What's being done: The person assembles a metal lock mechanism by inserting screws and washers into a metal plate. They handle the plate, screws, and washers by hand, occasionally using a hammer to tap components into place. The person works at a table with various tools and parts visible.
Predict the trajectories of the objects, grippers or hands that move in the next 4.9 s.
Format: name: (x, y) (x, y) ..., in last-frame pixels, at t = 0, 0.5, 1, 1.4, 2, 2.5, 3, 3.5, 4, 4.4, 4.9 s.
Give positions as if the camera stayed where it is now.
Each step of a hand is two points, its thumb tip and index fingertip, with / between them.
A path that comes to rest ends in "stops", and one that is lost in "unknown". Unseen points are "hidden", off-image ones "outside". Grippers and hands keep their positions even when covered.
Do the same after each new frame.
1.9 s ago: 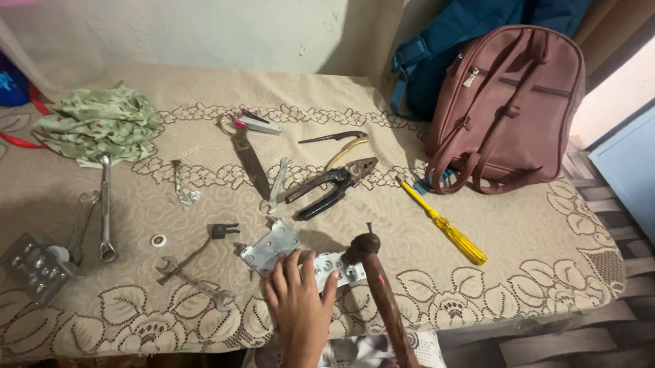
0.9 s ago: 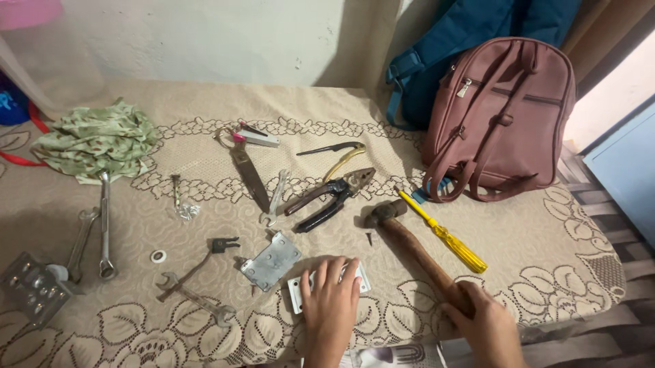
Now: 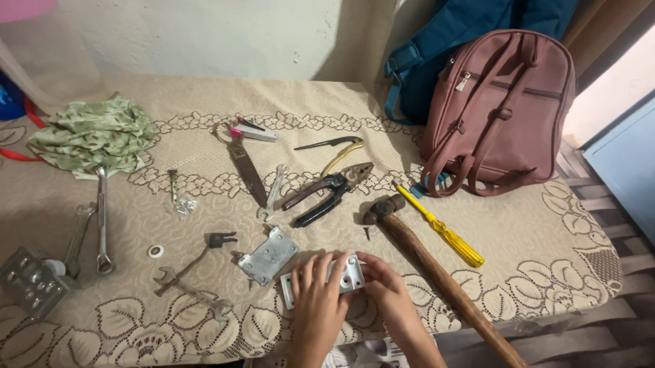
metal lock plate with white roller: (322, 279) (310, 291) (312, 298) (321, 293) (255, 209) (219, 184) (229, 188) stops
small clear plastic bag of screws: (184, 205) (184, 205) (184, 205) (184, 205) (184, 205) (184, 205) (192, 196) (217, 204) (334, 264) (336, 273) (336, 271)
left hand: (347, 294)/(341, 249) (286, 275)/(299, 253) (293, 285)/(303, 248) (304, 282)/(318, 257) (270, 202)/(257, 193) (245, 167)/(219, 164) (190, 189)/(181, 188) (210, 208)/(213, 210) (321, 258)/(318, 252) (327, 269)/(325, 258) (335, 279)/(332, 263)
right hand: (365, 285)/(355, 255) (350, 288)/(344, 265) (343, 307)/(329, 267) (339, 310)/(329, 271) (340, 294)/(367, 252) (351, 283)/(387, 263) (351, 284)/(380, 260) (340, 284)/(338, 259) (332, 269)/(327, 254) (338, 274)/(334, 269) (343, 274)/(339, 271)

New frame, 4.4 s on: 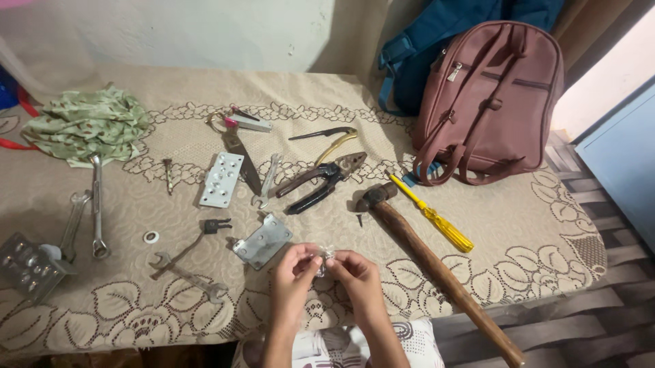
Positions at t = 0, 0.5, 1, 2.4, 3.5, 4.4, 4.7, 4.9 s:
small clear plastic bag of screws: (323, 259) (324, 258) (323, 258) (318, 259) (341, 274) (314, 278) (308, 274) (325, 260)
left hand: (319, 259)/(317, 248) (326, 268)/(324, 253) (322, 260)/(322, 255) (316, 257)/(316, 256) (324, 257)/(332, 237) (274, 259)/(301, 234) (265, 255)/(301, 225) (300, 248)/(316, 235)
right hand: (330, 264)/(326, 258) (334, 264)/(330, 261) (333, 262)/(332, 255) (326, 265)/(325, 256) (391, 241)/(340, 219) (374, 236)/(335, 216) (316, 284)/(314, 268) (330, 274)/(332, 259)

